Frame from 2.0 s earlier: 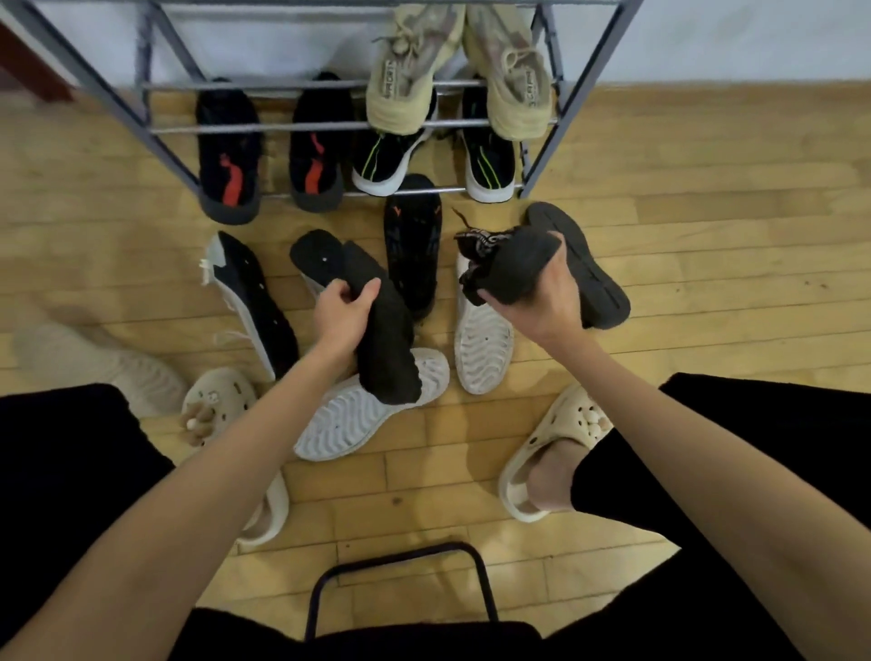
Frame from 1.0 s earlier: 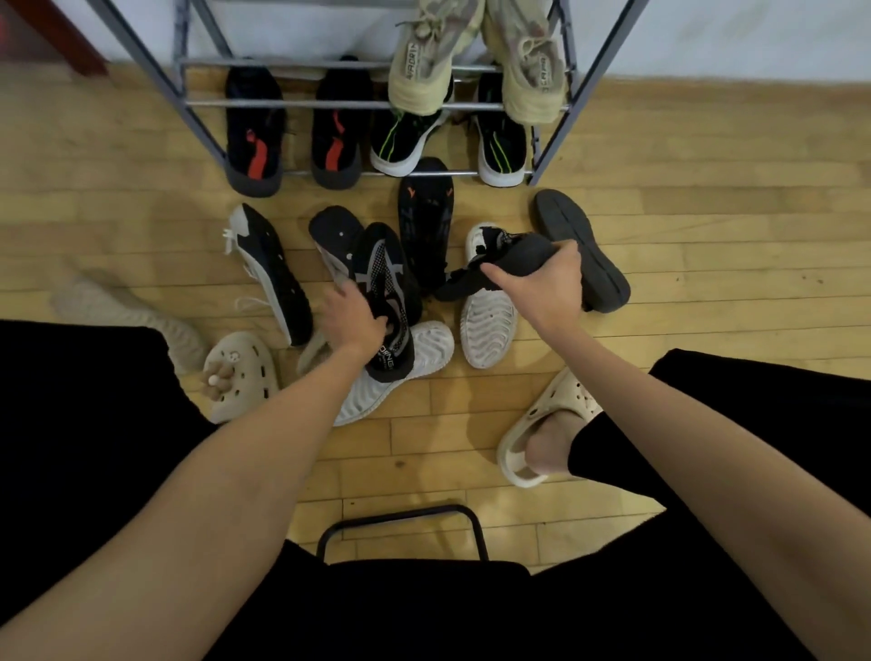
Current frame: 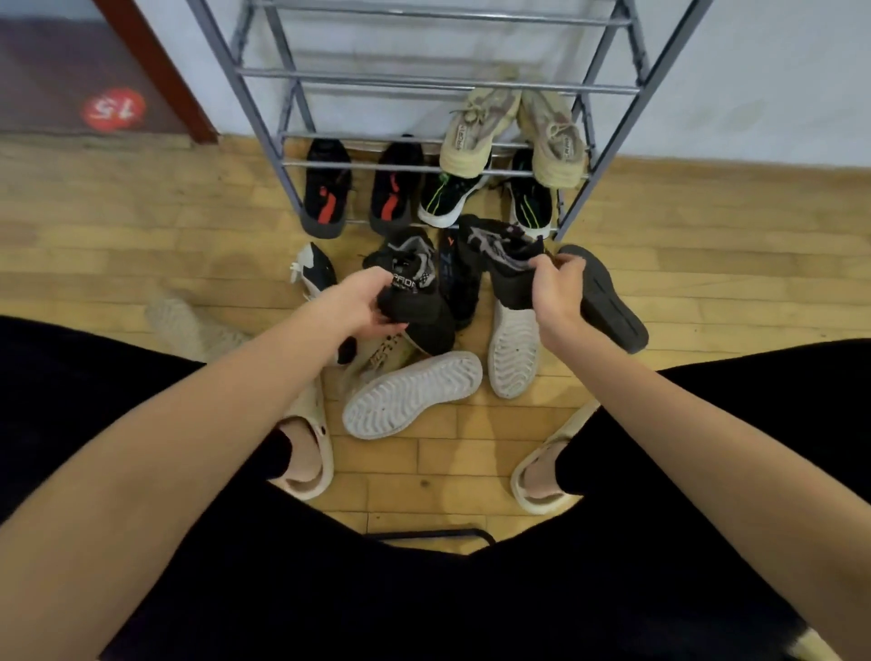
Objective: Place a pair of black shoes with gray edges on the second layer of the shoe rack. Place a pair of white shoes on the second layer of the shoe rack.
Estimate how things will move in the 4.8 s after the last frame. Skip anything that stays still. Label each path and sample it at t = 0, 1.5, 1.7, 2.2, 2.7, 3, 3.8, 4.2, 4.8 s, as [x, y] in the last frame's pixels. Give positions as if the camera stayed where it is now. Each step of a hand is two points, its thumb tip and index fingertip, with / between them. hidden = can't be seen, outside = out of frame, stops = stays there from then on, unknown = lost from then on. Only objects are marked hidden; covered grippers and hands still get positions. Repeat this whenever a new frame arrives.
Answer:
black sneaker with gray trim: [408, 279] [328, 103] [326, 127] stops
black sneaker with gray trim: [501, 259] [385, 104] [393, 129] stops
white sneaker with black sole and green heel stripe: [316, 273] [316, 273] [316, 273] [316, 273] [318, 290] [311, 257] [348, 286] [364, 323] [377, 315]
white sneaker with black sole and green heel stripe: [430, 327] [430, 327] [430, 327] [430, 327] [407, 298] [413, 277] [462, 325] [467, 345] [450, 323]
left hand: [400, 290]/[408, 292] [305, 140]/[298, 143] [301, 175]/[296, 174] [334, 320]/[314, 317] [338, 333]/[321, 329] [303, 244]/[292, 226] [397, 265]/[368, 249] [395, 251]/[364, 270] [379, 352]/[331, 318]
right hand: [535, 260]/[553, 260] [381, 156]/[420, 132] [373, 202]/[393, 165] [407, 332]/[424, 287] [410, 343]/[427, 292] [411, 259]/[427, 247] [438, 269]/[460, 269] [439, 287]/[444, 271] [432, 345]/[455, 314]

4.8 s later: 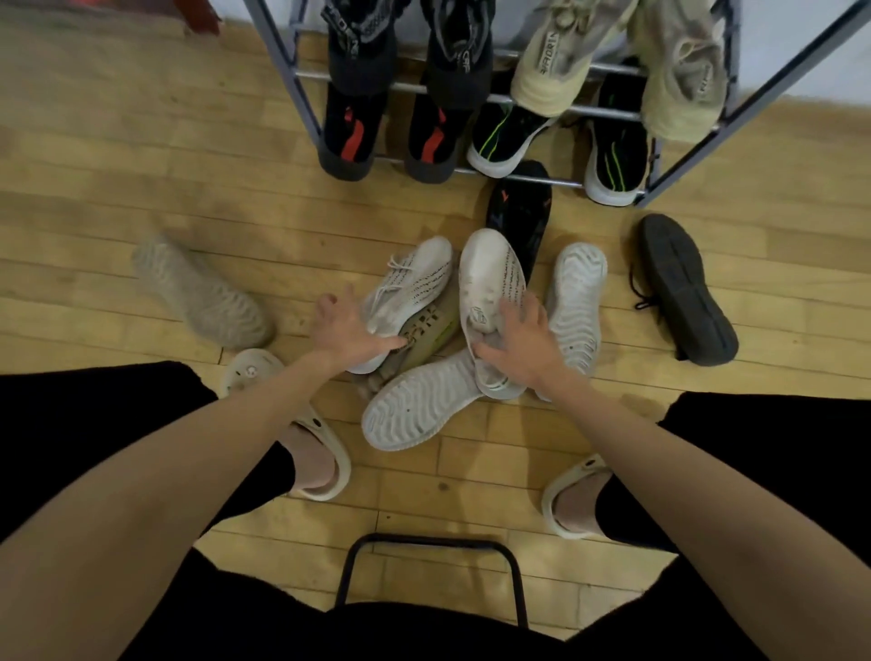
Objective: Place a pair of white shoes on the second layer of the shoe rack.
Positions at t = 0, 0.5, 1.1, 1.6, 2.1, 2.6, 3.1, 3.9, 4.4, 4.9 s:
white sneaker with black sole and green heel stripe: [406, 293] [403, 301] [458, 295] hidden outside outside outside stops
white sneaker with black sole and green heel stripe: [491, 303] [490, 302] [718, 312] hidden outside outside outside stops
white sneaker with ridged white sole: [422, 402] [422, 402] [422, 402] [422, 402] [422, 402] [422, 402] [422, 402] [422, 402] [475, 370] [458, 306]
left hand: [405, 341]/[350, 289] [401, 356]/[338, 318] [455, 299]/[406, 298] [578, 60]/outside outside outside [473, 243]/[455, 207] [408, 398]/[401, 373] [430, 382]/[431, 355] [454, 282]/[454, 303]
right hand: [470, 339]/[502, 299] [476, 365]/[500, 310] [607, 315]/[634, 256] [818, 109]/outside outside outside [585, 287]/[596, 246] [476, 392]/[453, 348] [507, 386]/[508, 359] [483, 363]/[504, 332]

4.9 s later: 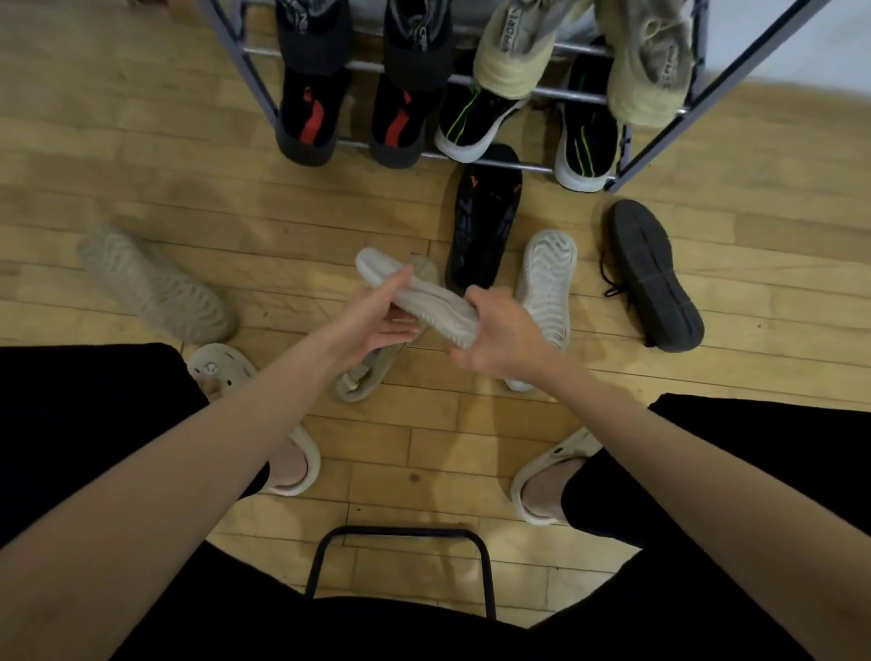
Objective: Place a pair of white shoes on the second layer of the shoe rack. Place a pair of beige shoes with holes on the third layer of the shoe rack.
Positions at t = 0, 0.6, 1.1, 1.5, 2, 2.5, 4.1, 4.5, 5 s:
white sneaker with ridged white sole: [422, 297] [415, 317] [403, 341] [403, 329] [399, 355] [280, 229] outside stops
white sneaker with ridged white sole: [544, 300] [539, 308] [538, 312] [535, 241] [528, 321] [536, 221] outside stops
left hand: [415, 273]/[417, 294] [408, 288]/[404, 299] [384, 286]/[392, 306] [428, 305]/[417, 320] [393, 353]/[392, 348] [253, 186]/[205, 199] outside [179, 139]/[197, 139] unknown
right hand: [446, 356]/[467, 323] [526, 295]/[575, 262] [516, 292]/[575, 222] [526, 263]/[569, 176] [540, 289]/[598, 281] [606, 231]/[618, 166] [379, 13]/outside [346, 245]/[369, 207] [349, 330]/[411, 307]

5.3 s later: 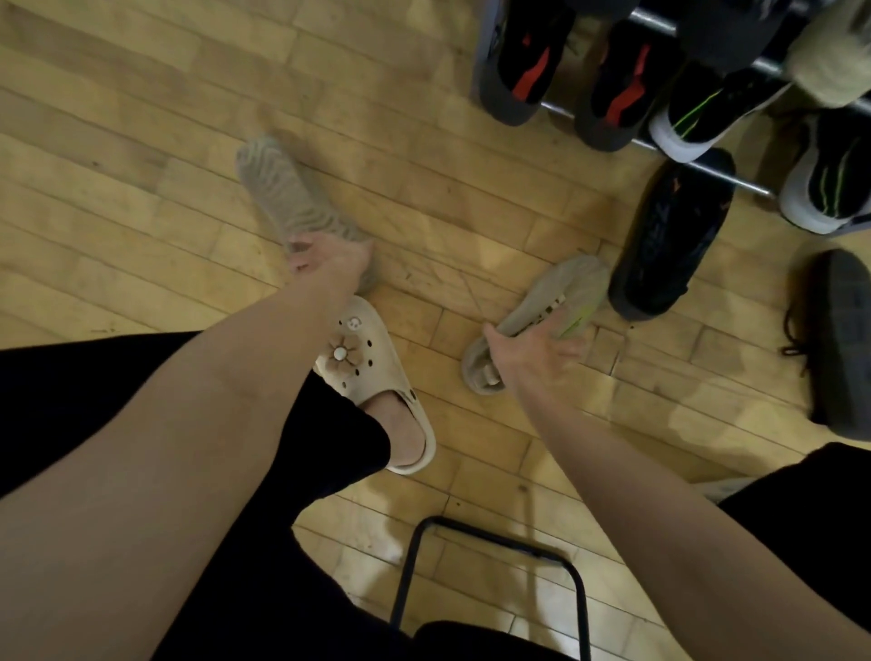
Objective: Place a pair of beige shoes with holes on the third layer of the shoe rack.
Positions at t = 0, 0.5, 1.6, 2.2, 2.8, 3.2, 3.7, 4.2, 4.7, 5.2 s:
beige knit sneaker with lime accent: [299, 211] [386, 194] [539, 339] [559, 346] outside hidden hidden hidden hidden hidden
beige knit sneaker with lime accent: [536, 320] [562, 332] [625, 353] [628, 358] outside hidden hidden hidden hidden hidden
left hand: [377, 241]/[288, 243] [411, 192]/[356, 206] [538, 400]/[485, 352] [566, 393]/[528, 384] outside/[800, 276] unknown
right hand: [484, 321]/[569, 309] [532, 336]/[594, 306] [597, 396]/[671, 356] [608, 417]/[650, 391] outside unknown

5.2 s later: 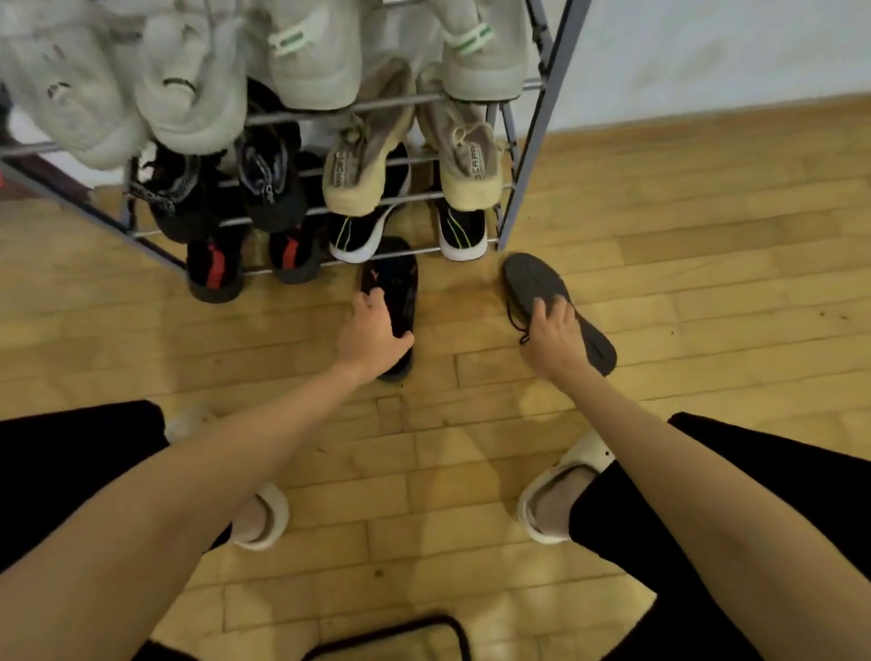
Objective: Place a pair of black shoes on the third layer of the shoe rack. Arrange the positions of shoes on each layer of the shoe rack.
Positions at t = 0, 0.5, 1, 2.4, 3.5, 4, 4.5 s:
black sneaker with orange toe marks: [391, 303] [389, 296] [387, 371] outside outside outside outside
black sneaker with orange toe marks: [555, 308] [550, 310] [485, 363] outside outside outside outside
left hand: [410, 331]/[380, 294] [416, 351]/[361, 320] [412, 423]/[362, 415] unknown
right hand: [531, 338]/[540, 300] [562, 350]/[562, 307] [499, 379]/[484, 378] outside outside outside outside

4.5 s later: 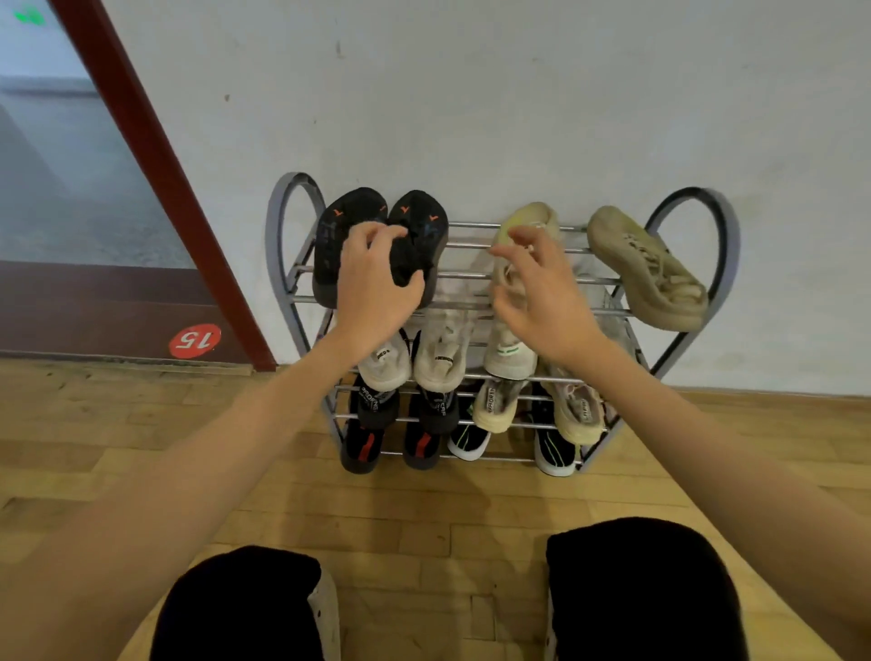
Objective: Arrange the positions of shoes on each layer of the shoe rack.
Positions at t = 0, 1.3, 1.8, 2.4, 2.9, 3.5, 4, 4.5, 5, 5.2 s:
white sneaker with black sole and green heel stripe: [512, 348] [512, 348] [512, 348] [515, 337] [536, 337] [557, 338] stops
white sneaker with black sole and green heel stripe: [619, 334] [619, 334] [619, 334] [602, 343] [607, 339] stops
white sneaker with ridged white sole: [385, 363] [385, 363] [385, 363] [385, 363] [385, 363] [385, 363] [385, 363] [372, 337] [360, 336] [355, 331]
white sneaker with ridged white sole: [441, 350] [441, 350] [441, 350] [441, 350] [441, 350] [441, 350] [441, 350] [441, 332] [420, 329] [403, 325]
beige knit sneaker with lime accent: [525, 238] [583, 251] [579, 260] stops
left hand: [419, 270]/[401, 228] [620, 304]/[583, 282] [543, 362]/[539, 346] [519, 377]/[510, 333] [551, 377]/[543, 360] [585, 380]/[560, 347] [425, 359]/[420, 343] [397, 382]/[372, 345] [354, 374]/[347, 356] [333, 365]/[333, 345]
right hand: [498, 291]/[498, 254] [651, 319]/[652, 278] [633, 398]/[639, 362] [613, 392]/[609, 361] [614, 385]/[625, 364] [618, 393]/[624, 363] [518, 400]/[521, 368] [416, 373]/[428, 347] [398, 362]/[420, 346] [376, 359]/[399, 343]

